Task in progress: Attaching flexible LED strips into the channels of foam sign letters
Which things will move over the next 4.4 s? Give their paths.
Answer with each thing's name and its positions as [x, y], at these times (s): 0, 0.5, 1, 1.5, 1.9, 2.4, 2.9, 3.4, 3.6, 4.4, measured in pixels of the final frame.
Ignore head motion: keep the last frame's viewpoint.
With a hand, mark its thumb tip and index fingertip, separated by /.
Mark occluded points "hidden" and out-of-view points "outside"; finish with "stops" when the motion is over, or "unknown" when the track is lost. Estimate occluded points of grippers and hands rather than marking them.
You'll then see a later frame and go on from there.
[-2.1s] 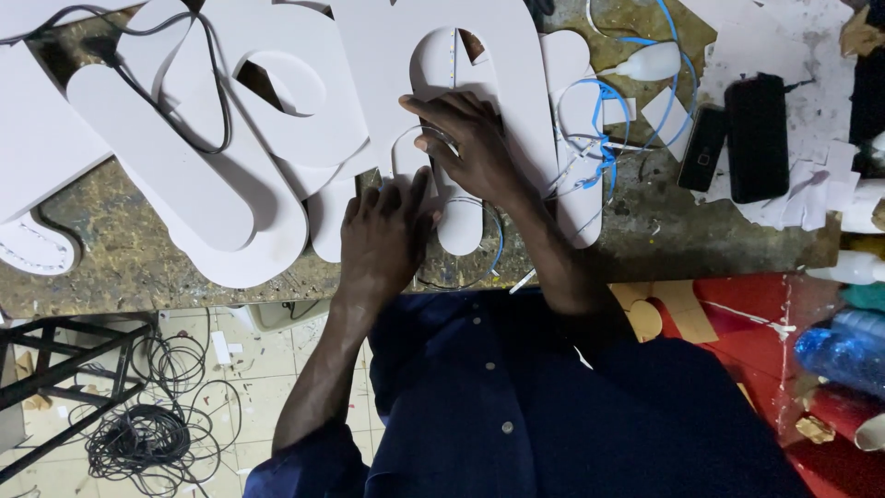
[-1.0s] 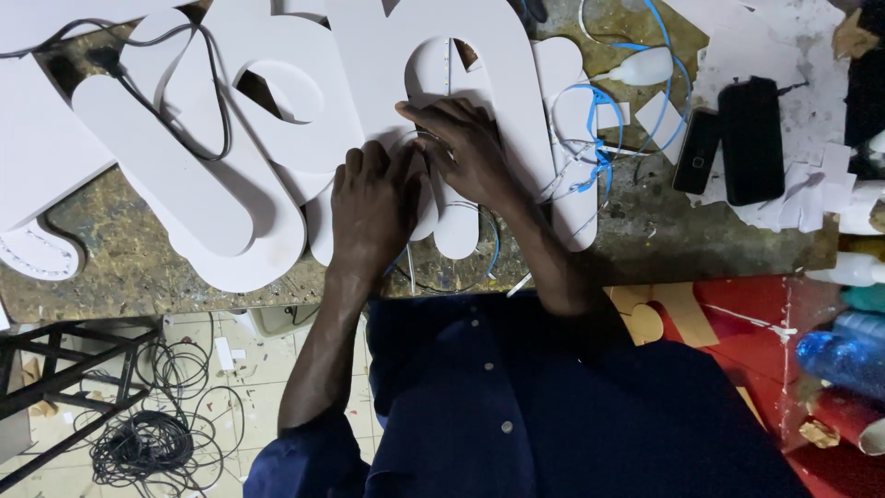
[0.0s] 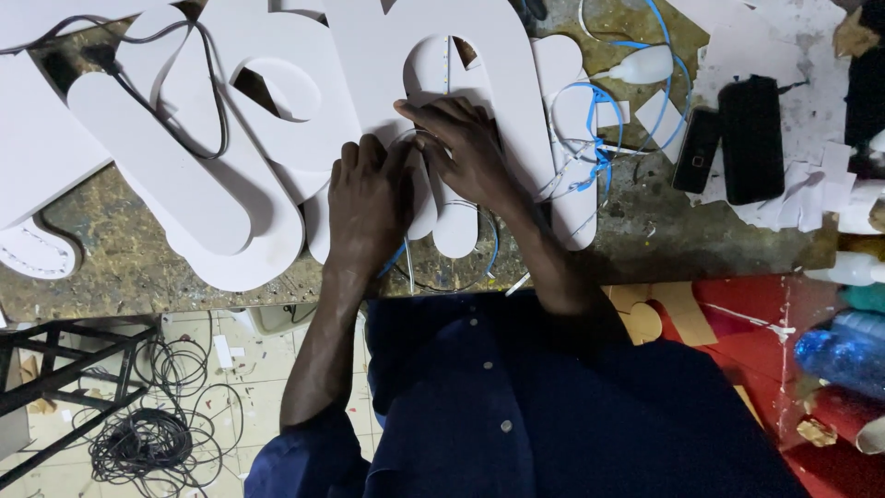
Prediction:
large white foam letter h: [390, 47] [390, 47] [392, 32] [373, 48] [367, 40] [360, 32] [356, 37] [372, 39] stops
left hand: [409, 174]/[409, 145] [362, 119]/[338, 73] [352, 7]/outside [306, 29]/outside [294, 26]/outside [291, 23]/outside [290, 21]/outside [292, 23]/outside [299, 27]/outside [312, 31]/[341, 14]
right hand: [418, 141]/[393, 106] [414, 135]/[396, 103] [433, 151]/[415, 92] [420, 175]/[387, 158] [404, 122]/[378, 57] [385, 61]/outside outside [390, 152]/[363, 111] [411, 195]/[381, 152] [415, 220]/[389, 174]

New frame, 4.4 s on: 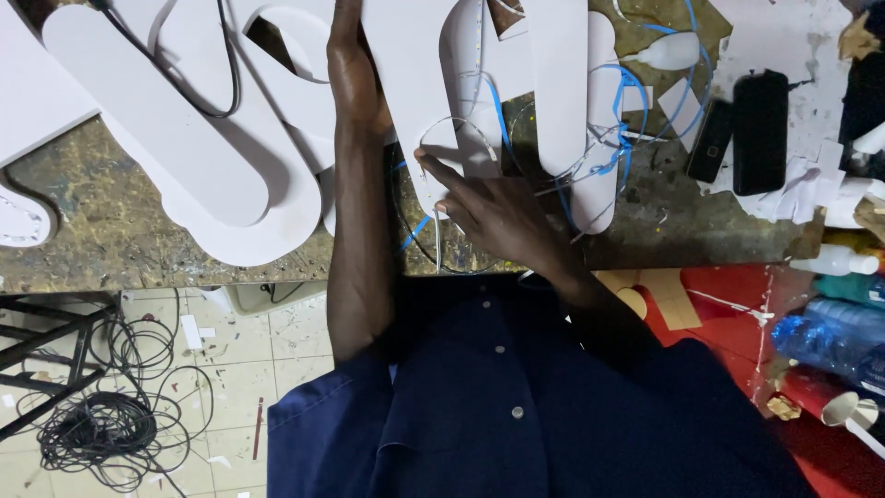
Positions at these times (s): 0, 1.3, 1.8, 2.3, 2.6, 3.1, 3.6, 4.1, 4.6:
left hand: outside [339, 104]/[365, 95] [331, 108]/[356, 101] [336, 108]/[360, 103] [334, 109]/[358, 105] [330, 108]/[354, 104] [353, 18]/[382, 18] outside outside
right hand: [444, 202]/[425, 153] [447, 218]/[418, 176] [461, 228]/[428, 192] [479, 225]/[452, 208] [481, 216]/[452, 193] [477, 208]/[448, 173] [471, 201]/[446, 158] [457, 181]/[441, 128] [440, 149]/[432, 92]

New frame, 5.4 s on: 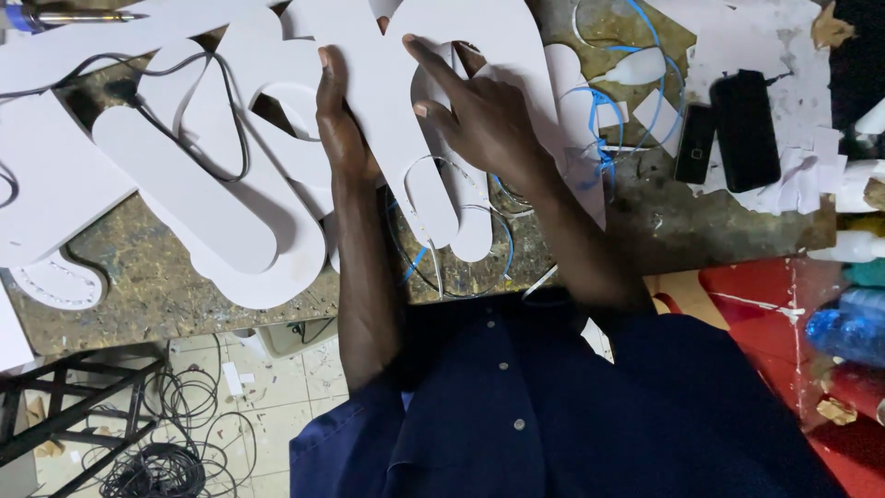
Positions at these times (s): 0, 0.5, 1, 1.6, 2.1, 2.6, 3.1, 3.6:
large white foam letter h: [387, 62] [396, 54] [399, 55] [405, 52] [407, 49] [406, 47] [401, 49] [399, 52]
left hand: [324, 53]/[381, 26] [323, 53]/[378, 25] [321, 50]/[374, 21] [331, 43]/[377, 15] [331, 41]/[373, 11] [334, 41]/[371, 11] [326, 42]/[370, 17] [326, 47]/[375, 21]
right hand: [421, 107]/[414, 40] [458, 89]/[461, 22] [490, 113]/[499, 54] [527, 169]/[526, 128] [542, 203]/[540, 164] [560, 197]/[562, 159] [550, 166]/[555, 122] [528, 116]/[540, 68]

